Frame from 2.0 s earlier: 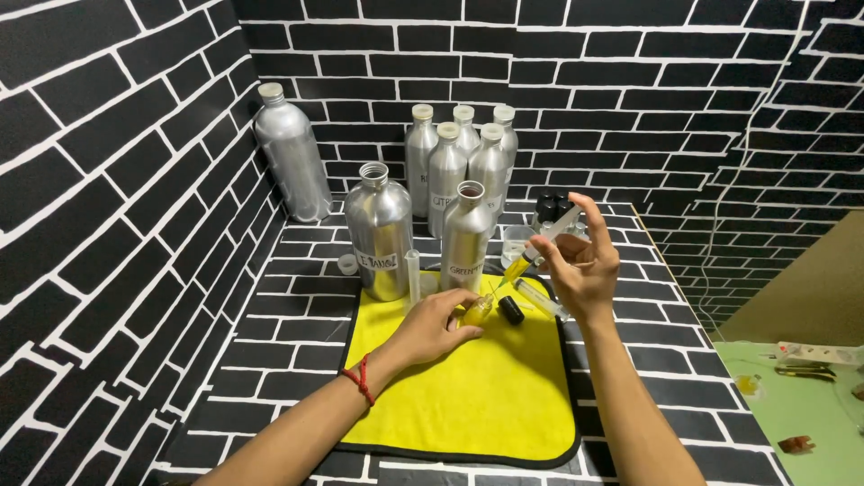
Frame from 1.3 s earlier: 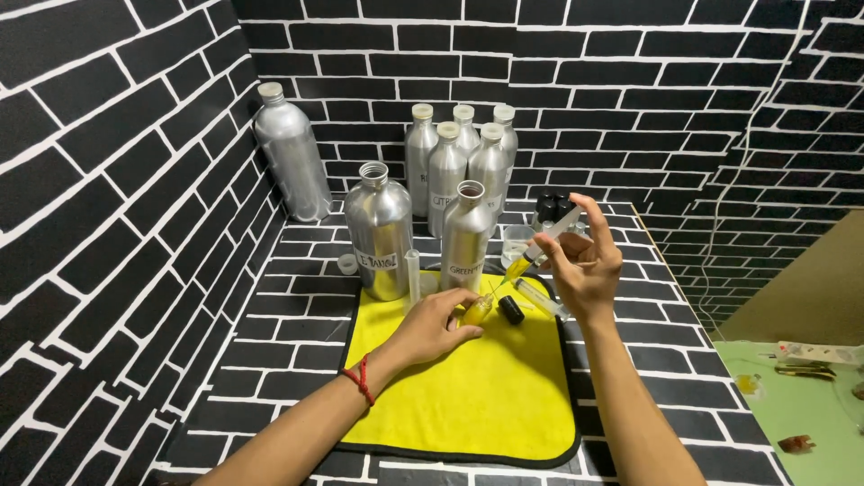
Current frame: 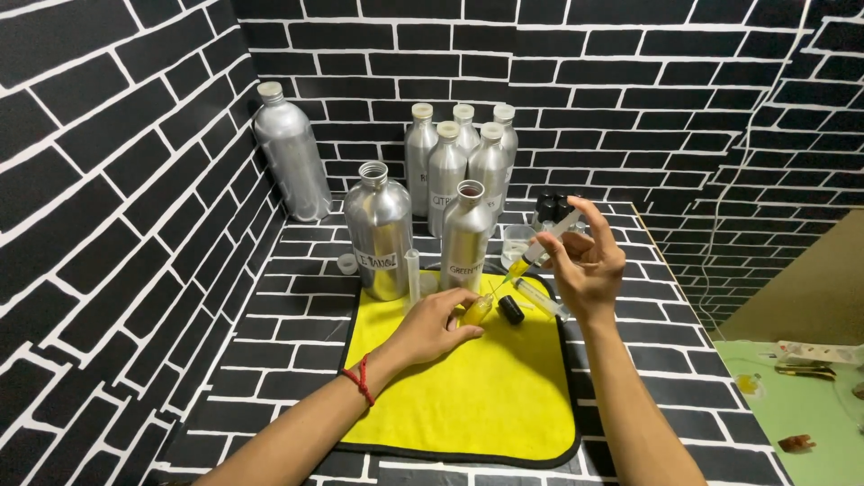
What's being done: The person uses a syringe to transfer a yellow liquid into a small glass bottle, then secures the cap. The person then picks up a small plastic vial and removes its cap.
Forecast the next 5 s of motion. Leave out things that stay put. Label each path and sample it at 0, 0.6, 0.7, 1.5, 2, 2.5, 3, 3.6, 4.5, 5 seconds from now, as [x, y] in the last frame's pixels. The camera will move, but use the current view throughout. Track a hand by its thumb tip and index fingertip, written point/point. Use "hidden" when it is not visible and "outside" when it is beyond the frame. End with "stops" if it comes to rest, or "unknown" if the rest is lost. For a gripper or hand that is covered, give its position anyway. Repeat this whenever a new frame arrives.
right hand: [540, 235]/[569, 195] [541, 235]/[565, 197] [542, 235]/[566, 197] [544, 235]/[564, 200] [544, 235]/[563, 203] [544, 237]/[561, 204] [542, 237]/[560, 204] [543, 236]/[558, 204] [542, 235]/[553, 210] [544, 236]/[554, 212]

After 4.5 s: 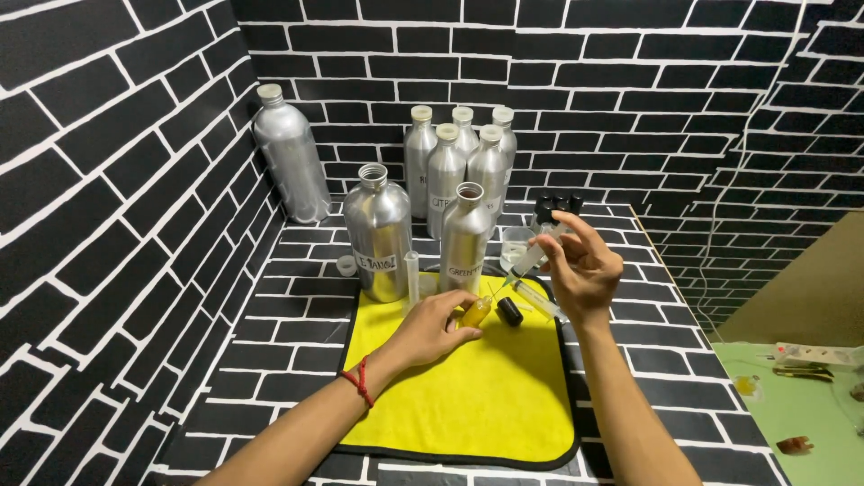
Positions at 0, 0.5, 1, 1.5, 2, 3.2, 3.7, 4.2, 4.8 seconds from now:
clear plastic syringe with needle: [528, 259] [529, 259] [524, 258] [523, 260] [522, 259] [519, 261] [514, 263] [512, 266] [505, 270]
right hand: [541, 237]/[552, 212] [544, 238]/[553, 214] [533, 241]/[543, 217] [533, 241]/[545, 217] [532, 241]/[543, 218] [530, 243]/[540, 216] [519, 246]/[526, 219] [518, 248]/[524, 219] [508, 251]/[514, 223]

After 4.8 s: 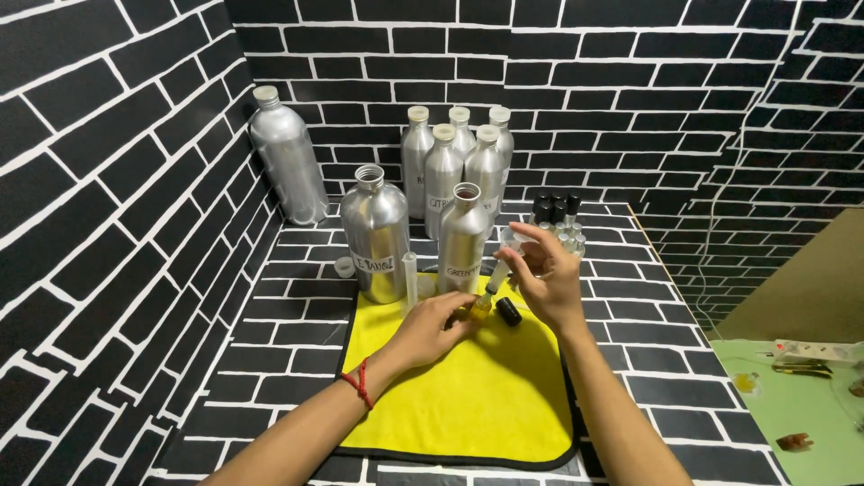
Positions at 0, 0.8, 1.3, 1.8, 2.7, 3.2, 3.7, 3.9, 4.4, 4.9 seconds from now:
clear plastic syringe with needle: [502, 270] [505, 262] [511, 258] [508, 263] [506, 259] [511, 266] [515, 261] stops
right hand: [505, 251]/[510, 223] [526, 226]/[505, 231] [535, 226]/[515, 222] [526, 221]/[505, 214] [523, 222]/[509, 220] [540, 223]/[517, 216] [548, 222]/[524, 207] [549, 223]/[526, 205] [535, 222]/[534, 214] [528, 225]/[540, 226]

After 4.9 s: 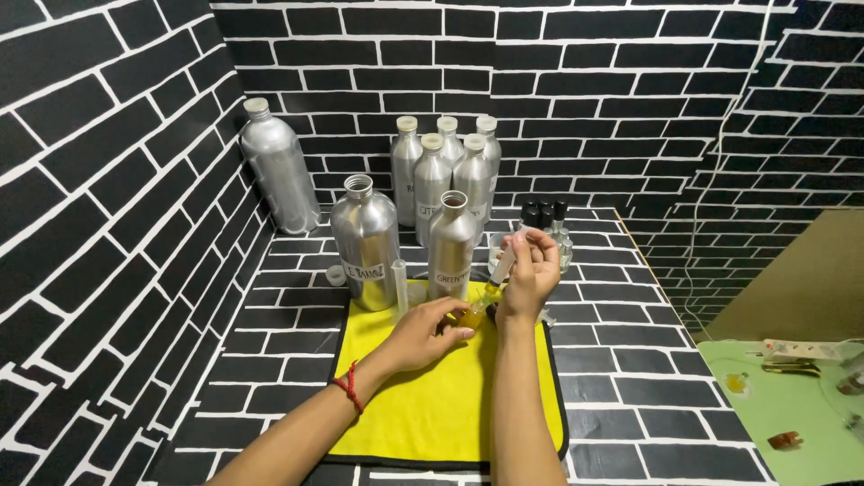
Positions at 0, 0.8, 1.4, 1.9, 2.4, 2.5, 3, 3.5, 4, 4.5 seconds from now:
right hand: [518, 232]/[530, 233] [506, 247]/[499, 229] stops

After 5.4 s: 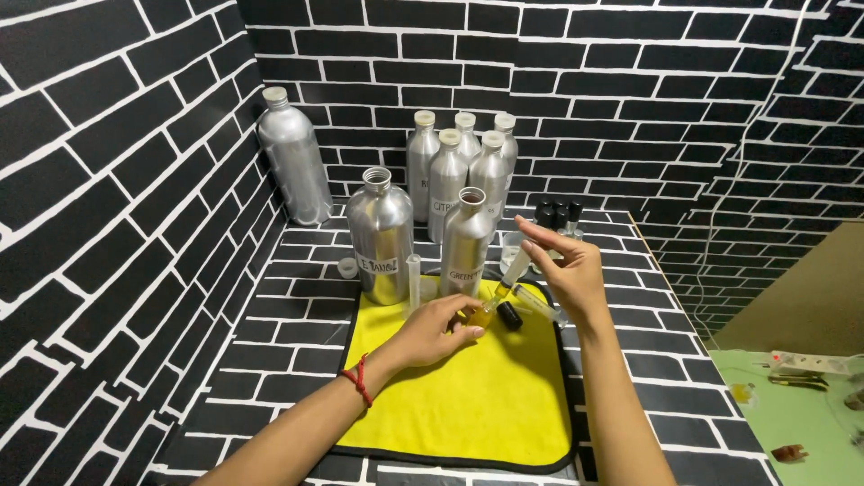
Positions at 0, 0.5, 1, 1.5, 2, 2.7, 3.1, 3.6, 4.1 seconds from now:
right hand: [521, 245]/[521, 219] [528, 245]/[514, 222] [525, 245]/[522, 213] [522, 243]/[523, 219] [520, 240]/[526, 212] [520, 241]/[529, 210] [521, 243]/[532, 210] [524, 241]/[536, 207] [519, 243]/[536, 204]

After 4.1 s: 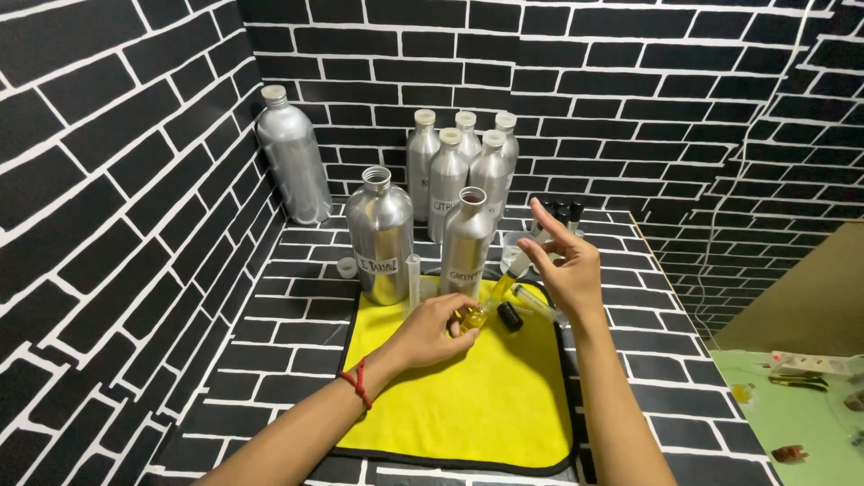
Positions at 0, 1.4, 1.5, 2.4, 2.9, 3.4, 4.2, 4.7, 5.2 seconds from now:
right hand: [519, 243]/[536, 203] [524, 244]/[566, 191] [521, 243]/[546, 204] [515, 256]/[550, 204] [523, 250]/[559, 201] stops

